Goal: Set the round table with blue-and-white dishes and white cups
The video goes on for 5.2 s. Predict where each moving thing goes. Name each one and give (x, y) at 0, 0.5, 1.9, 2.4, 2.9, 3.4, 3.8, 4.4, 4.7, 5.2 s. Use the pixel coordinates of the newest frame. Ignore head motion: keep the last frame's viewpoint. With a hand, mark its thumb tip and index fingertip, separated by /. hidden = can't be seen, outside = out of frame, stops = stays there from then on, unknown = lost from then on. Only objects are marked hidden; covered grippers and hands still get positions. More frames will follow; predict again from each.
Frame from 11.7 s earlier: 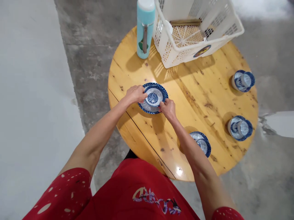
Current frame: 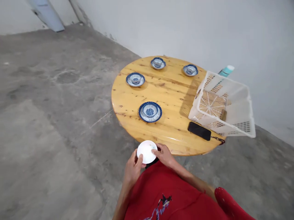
small white dish: (147, 152) (142, 125) (161, 82) (166, 81) (165, 81) (165, 81) (170, 87) (169, 118) (168, 120) (168, 120)
left hand: (143, 154)/(142, 150) (137, 127)/(137, 127) (159, 84)/(159, 86) (163, 83)/(163, 85) (162, 80)/(162, 81) (162, 79)/(162, 79) (167, 84)/(167, 85) (153, 95)/(153, 97) (149, 96)/(149, 98) (151, 97)/(151, 99)
right hand: (153, 151)/(149, 149) (146, 128)/(143, 127) (163, 87)/(163, 89) unknown

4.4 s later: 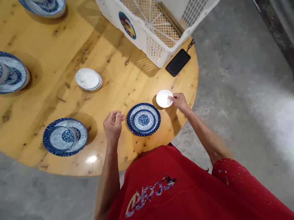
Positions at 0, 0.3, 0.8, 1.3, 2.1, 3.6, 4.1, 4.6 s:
small white dish: (87, 78) (87, 78) (87, 78) (87, 78) (89, 80) (109, 138) (107, 136) (106, 135)
left hand: (120, 114)/(121, 113) (118, 120)/(120, 118) (122, 118)/(124, 116) (120, 117)/(122, 116) (78, 83)/(80, 87) (102, 147)/(108, 150) (100, 145)/(105, 147) (100, 144)/(104, 146)
right hand: (168, 97)/(169, 101) (168, 99)/(169, 102) (169, 100)/(170, 103) (169, 101)/(171, 103) (114, 75)/(117, 80) (113, 131)/(114, 131) (111, 129)/(113, 129) (111, 130)/(113, 129)

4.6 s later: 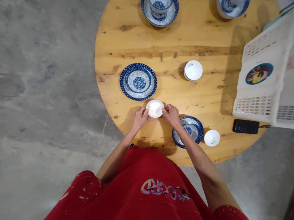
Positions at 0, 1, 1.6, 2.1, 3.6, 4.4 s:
left hand: (149, 110)/(148, 114) (142, 109)/(142, 113) (121, 131)/(122, 132) (107, 169)/(108, 166) (39, 53)/(51, 60) outside
right hand: (163, 110)/(162, 110) (169, 114)/(170, 113) (153, 152)/(153, 148) (149, 177)/(148, 172) (70, 78)/(67, 77) (81, 6)/(80, 4)

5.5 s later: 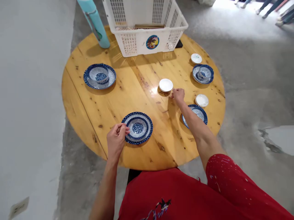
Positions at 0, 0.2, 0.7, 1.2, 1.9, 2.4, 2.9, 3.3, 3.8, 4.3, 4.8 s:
small white dish: (166, 85) (166, 85) (165, 85) (168, 85) (164, 123) (164, 125) stops
small white dish: hidden hidden hidden hidden (166, 86) (166, 86) (166, 86) (166, 86) (166, 86) (162, 87) (111, 100)
left hand: (125, 125)/(126, 126) (129, 111)/(130, 113) (156, 86)/(157, 87) (160, 84)/(160, 85) (138, 101)/(140, 102) (132, 107)/(133, 107) (122, 111)/(124, 111) (121, 111)/(124, 111) (121, 112)/(123, 112) (121, 113)/(124, 113) (105, 108)/(107, 108)
right hand: (173, 88)/(172, 91) (171, 88)/(171, 91) (172, 90)/(171, 89) (174, 89)/(172, 89) (171, 128)/(169, 127) (170, 130)/(169, 128) (170, 130)/(169, 129) (171, 130)/(170, 130) (174, 97)/(173, 99) (164, 92)/(163, 92) (117, 101)/(116, 101)

